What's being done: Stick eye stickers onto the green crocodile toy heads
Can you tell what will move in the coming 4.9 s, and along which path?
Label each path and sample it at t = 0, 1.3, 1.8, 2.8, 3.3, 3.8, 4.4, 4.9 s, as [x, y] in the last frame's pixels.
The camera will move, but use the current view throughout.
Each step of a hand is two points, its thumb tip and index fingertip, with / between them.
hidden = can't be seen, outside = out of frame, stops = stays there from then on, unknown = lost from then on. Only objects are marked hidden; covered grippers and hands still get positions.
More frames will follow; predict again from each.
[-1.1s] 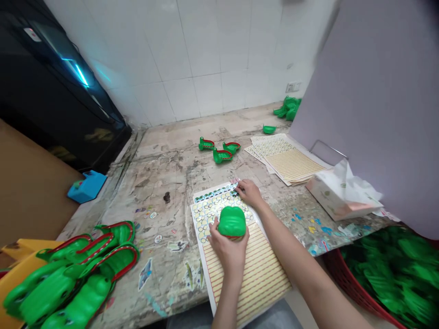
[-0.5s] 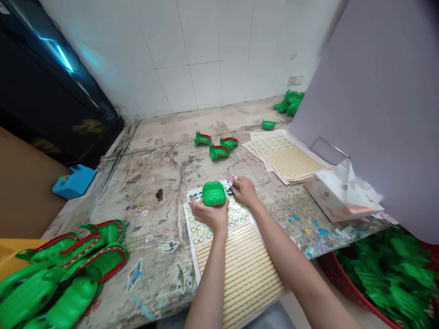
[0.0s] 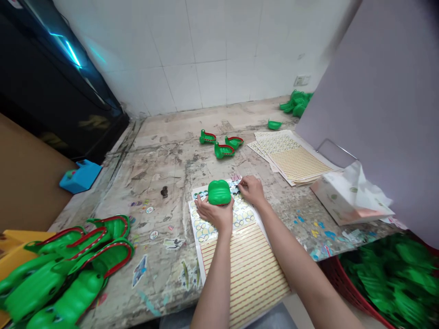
green crocodile toy head: [219, 192] [219, 194] [219, 195] [228, 196] [236, 197] [228, 194] [223, 194] [222, 193]
thin metal tweezers: [239, 184] [226, 183] [226, 186] [235, 186] [245, 183] [241, 174] [242, 183] [242, 185]
left hand: [229, 197]/[204, 194] [229, 197]/[209, 198] [229, 197]/[210, 198] [241, 200]/[221, 196] [247, 203]/[228, 195] [239, 200]/[219, 195] [232, 197]/[210, 195] [232, 198]/[210, 196]
right hand: [239, 186]/[240, 187] [222, 184]/[223, 184] [221, 187]/[223, 188] [232, 186]/[232, 187] [242, 184]/[243, 185] [239, 180]/[241, 175] [242, 184]/[244, 185] [238, 187]/[243, 185]

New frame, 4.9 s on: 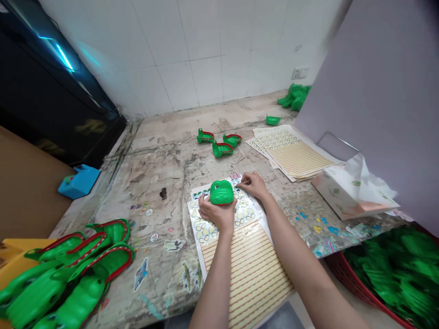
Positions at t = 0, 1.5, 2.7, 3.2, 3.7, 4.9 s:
right hand: [237, 186]/[242, 184] [237, 185]/[242, 184] [228, 184]/[229, 183] [227, 185]/[229, 183] [227, 182]/[237, 175] [237, 186]/[241, 185]

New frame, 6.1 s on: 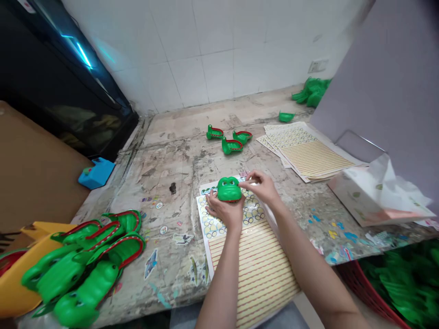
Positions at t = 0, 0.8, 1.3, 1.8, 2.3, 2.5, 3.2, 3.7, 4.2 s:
thin metal tweezers: [249, 181] [237, 193] [238, 190] [253, 185] [252, 184] [251, 185] [252, 186] [246, 186] [250, 191]
left hand: [238, 194]/[217, 191] [226, 195]/[219, 194] [226, 196]/[218, 193] [239, 194]/[218, 192] stops
right hand: [238, 185]/[246, 184] [226, 192]/[236, 196] [228, 193]/[239, 185] [254, 183]/[252, 184] [253, 184]/[256, 185] [252, 186]/[254, 186] [249, 188]/[254, 186] [239, 193]/[241, 189] [242, 190]/[243, 190]

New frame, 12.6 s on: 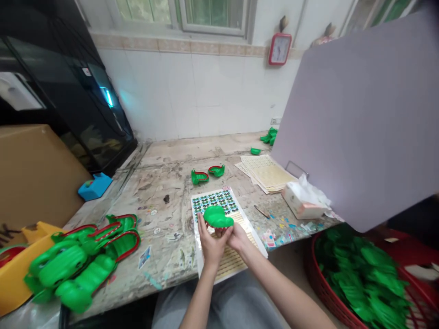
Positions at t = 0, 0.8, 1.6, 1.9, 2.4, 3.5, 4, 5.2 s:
green crocodile toy head: [217, 218] [225, 232] [227, 228] [226, 223] [222, 227] [222, 226] [224, 227] [225, 229]
thin metal tweezers: [261, 212] [257, 211] [230, 212] [225, 208] [222, 204] [228, 204] [228, 205] [226, 216]
left hand: [229, 227]/[200, 213] [237, 234]/[219, 229] [234, 231]/[225, 228] [239, 233]/[219, 222] [233, 230]/[216, 227] stops

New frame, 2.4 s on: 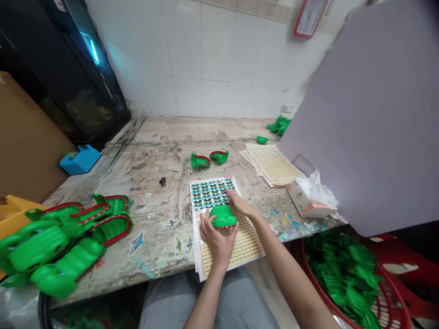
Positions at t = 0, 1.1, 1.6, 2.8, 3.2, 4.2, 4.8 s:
thin metal tweezers: [226, 193] [231, 193] [232, 194] [231, 208] [231, 207] [217, 195] [236, 191]
right hand: [225, 192]/[226, 195] [229, 195]/[231, 197] [230, 196]/[231, 198] [226, 207]/[227, 208] [226, 208]/[226, 208] [219, 212]/[213, 196] [233, 193]/[236, 194]

